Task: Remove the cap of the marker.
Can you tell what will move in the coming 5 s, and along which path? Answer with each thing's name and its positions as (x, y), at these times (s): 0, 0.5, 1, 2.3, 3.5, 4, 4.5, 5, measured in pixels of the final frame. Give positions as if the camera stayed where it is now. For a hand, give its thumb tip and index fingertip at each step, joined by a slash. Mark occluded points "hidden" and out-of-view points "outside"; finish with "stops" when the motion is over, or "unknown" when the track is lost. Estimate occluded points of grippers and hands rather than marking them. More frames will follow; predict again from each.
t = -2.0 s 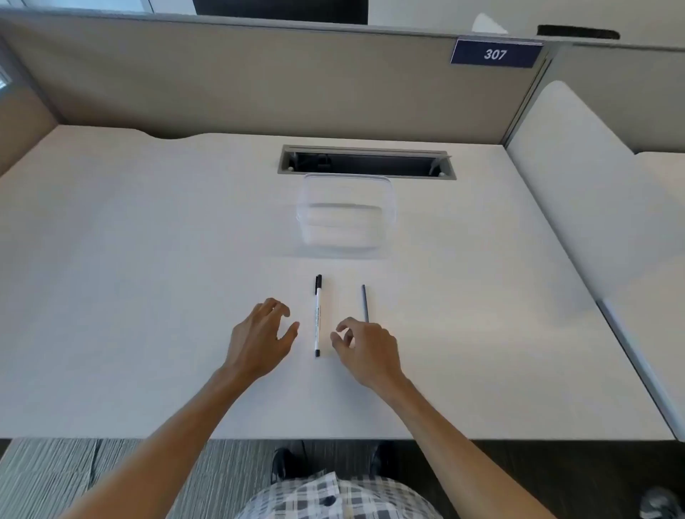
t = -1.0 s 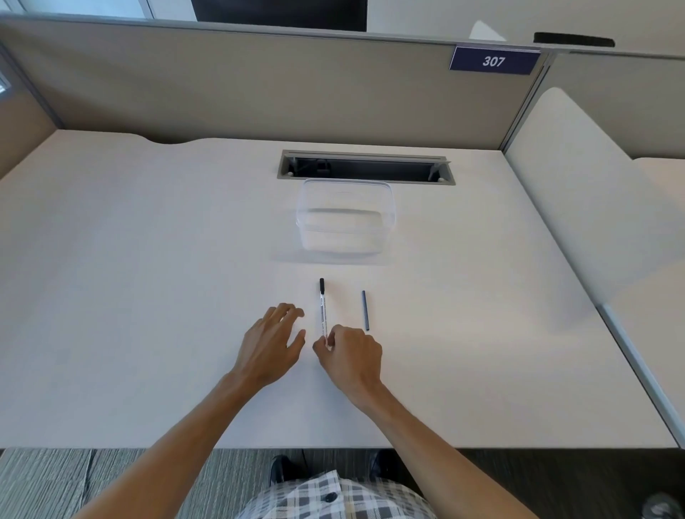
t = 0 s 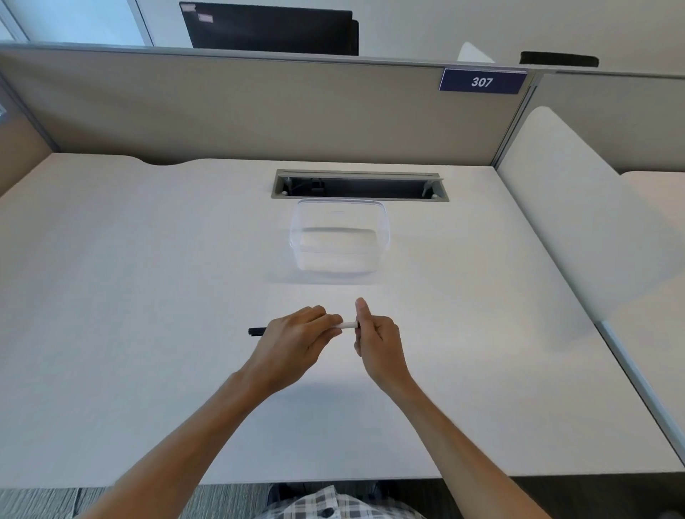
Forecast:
white marker with black cap: (304, 329) (305, 315) (313, 299) (298, 278) (294, 271) (298, 264) stops
short black end cap: hidden hidden hidden (359, 279) (353, 269) (358, 267) stops
left hand: (336, 329)/(340, 321) (343, 316)/(339, 308) (351, 299)/(350, 314) (337, 278)/(332, 284) (330, 266)/(322, 275) (329, 267)/(325, 268) stops
right hand: (359, 299)/(366, 346) (360, 283)/(381, 331) (366, 264)/(374, 313) (360, 260)/(371, 299) (357, 265)/(353, 280) (364, 251)/(360, 283) (359, 259)/(356, 265) (360, 257)/(357, 271)

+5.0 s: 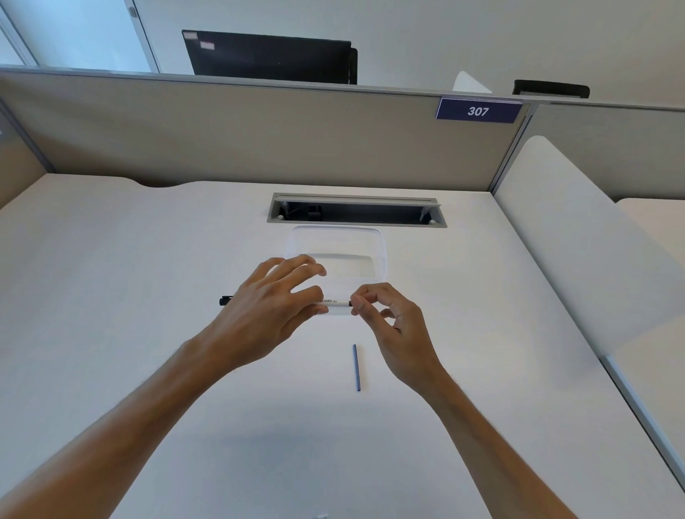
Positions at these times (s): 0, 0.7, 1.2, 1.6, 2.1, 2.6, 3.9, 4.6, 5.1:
white marker with black cap: (287, 303) (285, 302) (285, 301) (284, 302) (286, 305) (291, 307) (284, 305) (278, 280) (277, 286)
short black end cap: (351, 304) (350, 302) (349, 300) (349, 304) (349, 305) (356, 306) hidden hidden (349, 286)
left hand: (323, 307)/(313, 307) (321, 307)/(310, 307) (321, 304)/(310, 306) (320, 306)/(310, 308) (321, 308)/(311, 310) (327, 311)/(319, 309) (341, 301)/(363, 293) (326, 290)/(321, 290) (315, 291)/(313, 287)
right hand: (355, 296)/(352, 311) (354, 297)/(352, 314) (352, 301)/(351, 301) (355, 296)/(348, 312) (353, 303)/(354, 305) (357, 279)/(362, 329) (356, 272)/(371, 319) (353, 281)/(347, 308) (355, 287)/(349, 293)

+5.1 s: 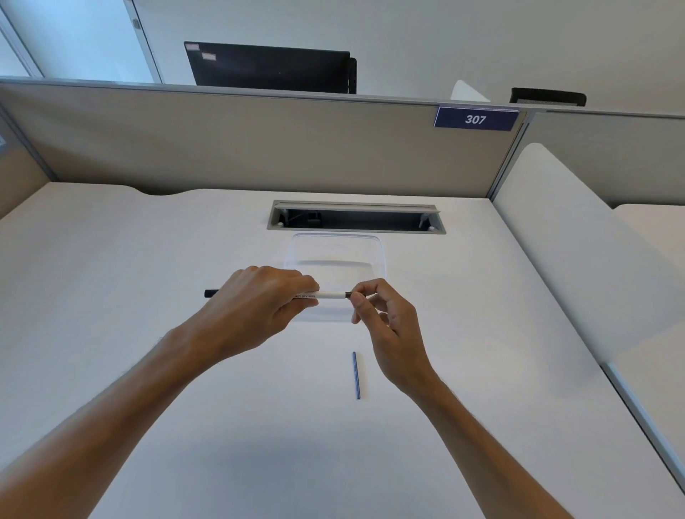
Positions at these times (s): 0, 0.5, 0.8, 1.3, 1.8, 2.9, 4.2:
right hand: (354, 295)/(348, 301) (362, 285)/(356, 306) (358, 291)/(354, 296) (366, 284)/(356, 301) (357, 298)/(356, 293) (362, 290)/(357, 298) (359, 313)/(359, 308)

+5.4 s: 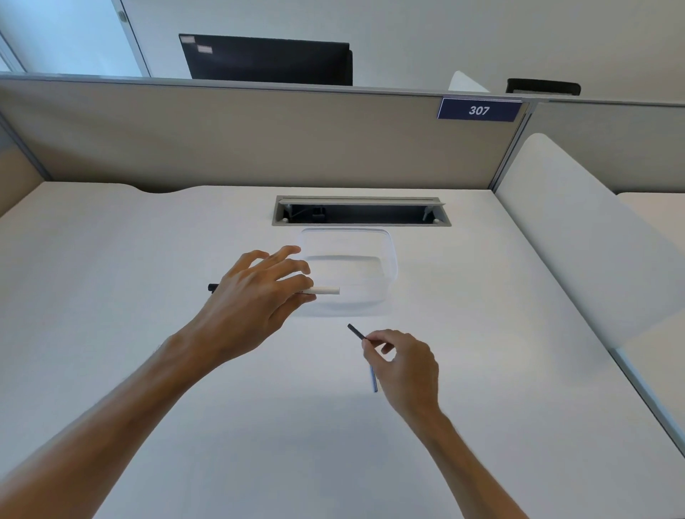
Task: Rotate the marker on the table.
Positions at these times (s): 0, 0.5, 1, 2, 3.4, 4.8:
white marker with black cap: (275, 290) (272, 297) (270, 307) (340, 313) (351, 321) (304, 338)
short black end cap: (359, 334) (339, 366) (333, 367) stops
left hand: (308, 294)/(304, 294) (301, 303)/(300, 301) (300, 309)/(294, 310) (350, 306)/(341, 319) (324, 328)/(334, 322) (272, 387)/(258, 352)
right hand: (366, 344)/(365, 347) (340, 373)/(343, 377) (332, 383)/(338, 386) (342, 333)/(320, 338) (353, 319)/(349, 327) (301, 340)/(307, 347)

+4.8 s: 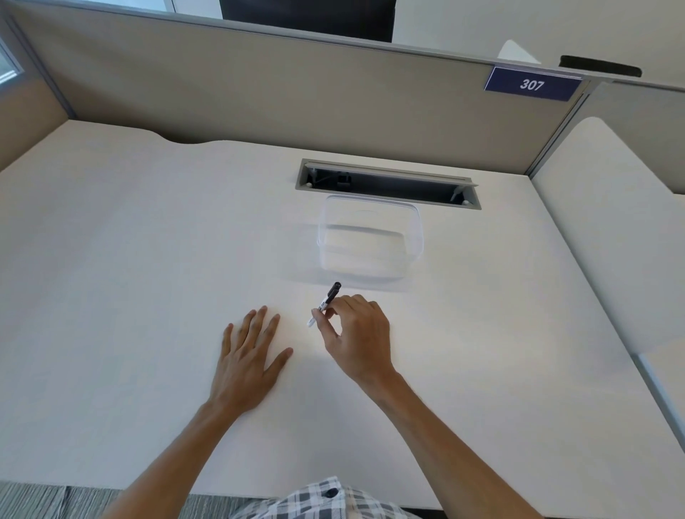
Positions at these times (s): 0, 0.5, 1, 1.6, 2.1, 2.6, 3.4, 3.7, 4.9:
white marker with black cap: (324, 305) (323, 315) (330, 285) (338, 305) (329, 313) (329, 306) (331, 305) (337, 283) (344, 303)
thin blue ink cartridge: hidden hidden hidden hidden hidden hidden (319, 339) (322, 325) (332, 320)
left hand: (286, 349)/(274, 314) (285, 349)/(274, 315) (285, 349)/(273, 314) (285, 349)/(274, 314) (285, 349)/(273, 314) (286, 350)/(274, 314) (285, 350)/(274, 315) (285, 349)/(274, 314) (296, 338)/(288, 309)
right hand: (320, 307)/(326, 314) (320, 319)/(324, 328) (325, 290)/(331, 303) (335, 305)/(342, 316) (324, 317)/(329, 325) (325, 311)/(328, 322) (327, 309)/(331, 321) (332, 290)/(338, 301) (339, 308)/(346, 319)

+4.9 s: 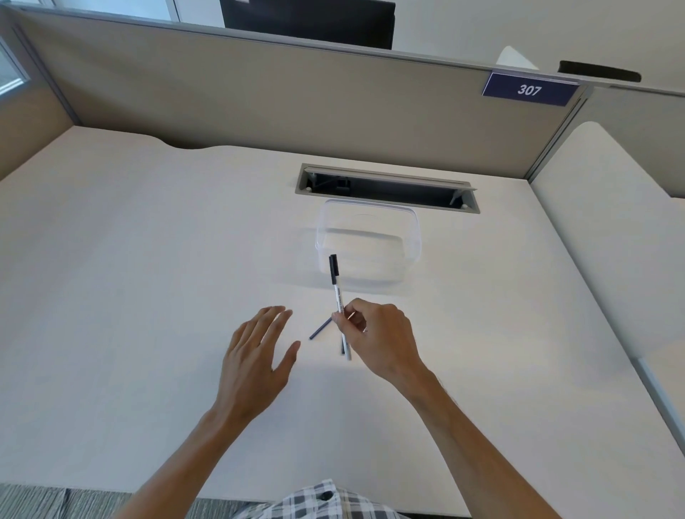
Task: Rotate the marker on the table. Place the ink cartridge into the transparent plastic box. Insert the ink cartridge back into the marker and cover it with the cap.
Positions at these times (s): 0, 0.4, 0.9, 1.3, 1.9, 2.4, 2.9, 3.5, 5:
white marker with black cap: (340, 306) (324, 322) (299, 325) (287, 326) (284, 323) (292, 319) (289, 322) (300, 329) (314, 329)
thin blue ink cartridge: (324, 325) (324, 325) (324, 325) (323, 325) (335, 281) (365, 226) (360, 260) stops
thin blue ink cartridge: hidden hidden hidden hidden (382, 346) (382, 346) (382, 346) (383, 343) (390, 332)
left hand: (293, 341)/(285, 312) (315, 328)/(318, 303) (290, 329)/(296, 322) (275, 332)/(284, 320) (275, 327)/(282, 318) (281, 321)/(290, 313) (279, 324)/(289, 315) (289, 332)/(299, 323) (304, 333)/(313, 327)
right hand: (336, 311)/(343, 322) (326, 321)/(329, 333) (344, 307)/(338, 310) (337, 324)/(324, 317) (342, 279)/(341, 280) (369, 222)/(368, 222) (387, 260)/(385, 258) (383, 342)/(385, 345) (389, 332)/(382, 333)

